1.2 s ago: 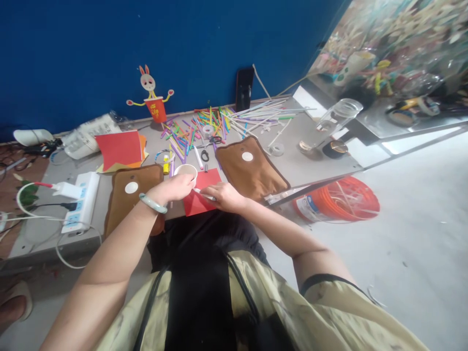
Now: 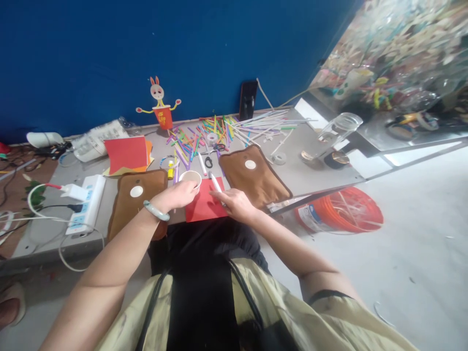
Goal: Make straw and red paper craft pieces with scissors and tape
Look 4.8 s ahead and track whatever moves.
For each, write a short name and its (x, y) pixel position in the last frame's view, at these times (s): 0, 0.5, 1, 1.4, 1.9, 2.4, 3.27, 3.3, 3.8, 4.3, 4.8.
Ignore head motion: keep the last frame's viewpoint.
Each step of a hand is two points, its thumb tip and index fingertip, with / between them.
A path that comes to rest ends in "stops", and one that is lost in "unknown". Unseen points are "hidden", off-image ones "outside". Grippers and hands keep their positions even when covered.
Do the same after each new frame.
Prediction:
white paper cup: (191, 179) (162, 147) (156, 142) stops
white pen: (216, 185) (216, 189) (217, 190) (274, 138) (287, 140) (212, 163) (200, 168) (200, 168) (201, 167) (208, 164) (212, 178)
clear tape roll with white core: (279, 158) (279, 158) (279, 158) (261, 165) (237, 175) (212, 185) (202, 189) (203, 189) (200, 187) stops
left hand: (200, 188)/(195, 195) (164, 155)/(165, 159) (159, 150)/(161, 147) (197, 202)/(200, 192) (213, 222)/(212, 203) (211, 221)/(209, 205) (211, 220)/(208, 205) (211, 220)/(208, 206) (211, 218)/(208, 206) (219, 221)/(207, 206) (199, 199)/(192, 187)
right hand: (223, 201)/(210, 194) (222, 205)/(212, 201) (219, 206)/(212, 202) (263, 159)/(262, 152) (273, 156)/(276, 148) (209, 193)/(206, 179) (203, 195)/(202, 181) (203, 194)/(203, 182) (203, 193)/(201, 182) (207, 184)/(201, 175) (204, 191)/(204, 181)

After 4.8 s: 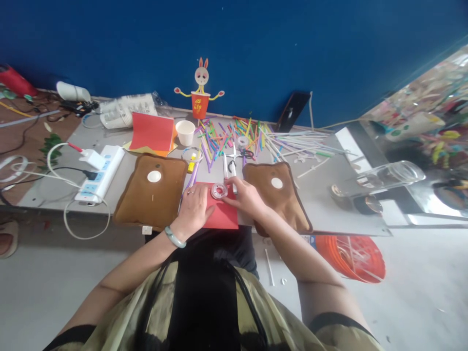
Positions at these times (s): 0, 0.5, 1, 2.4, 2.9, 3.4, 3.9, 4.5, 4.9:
white pen: (235, 185) (226, 172) (223, 176) (225, 174) (223, 181) (249, 187) (233, 190) (227, 189) (228, 188)
right hand: (222, 196)/(225, 185) (215, 198)/(218, 186) (214, 200)/(213, 188) (219, 199)/(216, 186) (222, 199)/(217, 185) (240, 183)/(234, 177) (226, 190)/(224, 190) (222, 190)/(221, 190) (222, 189)/(221, 191)

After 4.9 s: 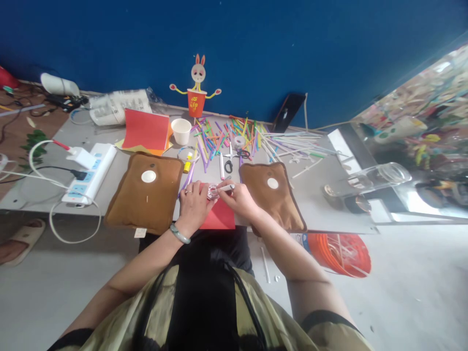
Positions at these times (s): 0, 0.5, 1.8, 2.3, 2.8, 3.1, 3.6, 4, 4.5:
white pen: (224, 188) (219, 188) (242, 193) (242, 198) (240, 197) (240, 197) (240, 196) (241, 196) (252, 192)
clear tape roll with white core: (212, 193) (212, 193) (219, 194) (225, 193) stops
left hand: (214, 198)/(208, 186) (214, 198)/(208, 187) (219, 200)/(214, 186) (226, 200)/(219, 187) (227, 200)/(220, 186) stops
right hand: (219, 190)/(217, 192) (218, 189)/(218, 191) (241, 210)/(230, 193) (242, 215)/(231, 198) (240, 215)/(230, 199) (239, 215)/(229, 199) (238, 215)/(229, 199) (239, 214)/(229, 198) (246, 190)/(244, 192)

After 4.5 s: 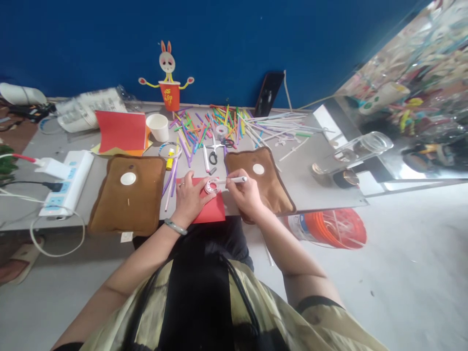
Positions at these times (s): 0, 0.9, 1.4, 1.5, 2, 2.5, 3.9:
red paper sheet: (209, 205) (209, 205) (209, 205) (209, 205) (202, 207) (201, 199) (172, 165)
white pen: (235, 180) (225, 181) (221, 181) (224, 179) (240, 183) (213, 204) (215, 176)
clear tape roll with white core: (211, 187) (212, 187) (211, 187) (212, 186) (177, 170) (166, 167) hidden
left hand: (213, 193)/(208, 178) (213, 193)/(208, 178) (212, 193)/(208, 179) (213, 193)/(208, 179) (177, 176)/(174, 166) (169, 178)/(159, 160) (152, 161)/(154, 152)
right hand: (228, 179)/(227, 182) (219, 182)/(220, 186) (215, 182)/(217, 185) (217, 180)/(220, 185) (233, 197)/(225, 189) (206, 227)/(203, 216) (203, 195)/(205, 186)

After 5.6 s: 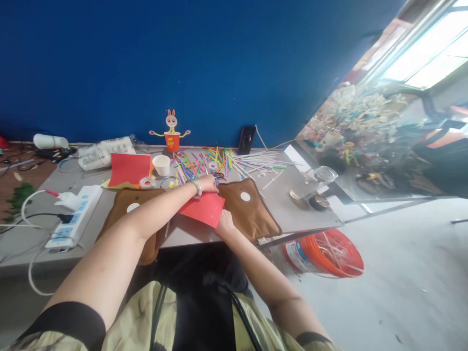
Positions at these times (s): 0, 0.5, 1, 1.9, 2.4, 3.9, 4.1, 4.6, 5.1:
red paper sheet: (203, 208) (201, 210) (198, 212) (185, 236) hidden (187, 165) (187, 166) (198, 181) (199, 177)
white pen: hidden hidden hidden (237, 188) hidden (263, 189) stops
black-handled scissors: (204, 185) (204, 185) (204, 185) (204, 185) (204, 185) (220, 157) (224, 159) (225, 167) (228, 164)
left hand: (215, 193)/(213, 192) (211, 190)/(204, 192) (209, 191)/(204, 195) (202, 186)/(201, 204) unknown

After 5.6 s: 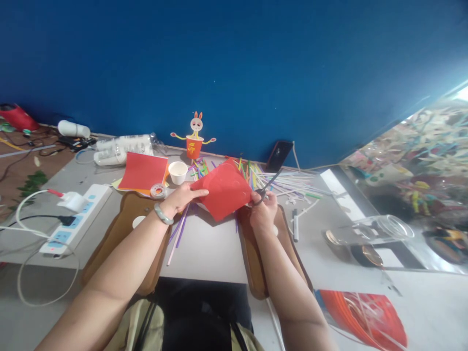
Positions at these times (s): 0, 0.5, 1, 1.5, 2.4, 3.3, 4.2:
red paper sheet: (222, 189) (206, 189) (207, 195) stops
black-handled scissors: (264, 189) (252, 189) (246, 197) (239, 199) stops
left hand: (210, 191)/(211, 186) (197, 174)/(197, 174) (198, 177)/(198, 177) (198, 176)/(197, 177) (200, 178)/(199, 179) stops
right hand: (253, 192)/(264, 195) (241, 200)/(249, 192) (244, 204)/(242, 197) (234, 211)/(234, 203) stops

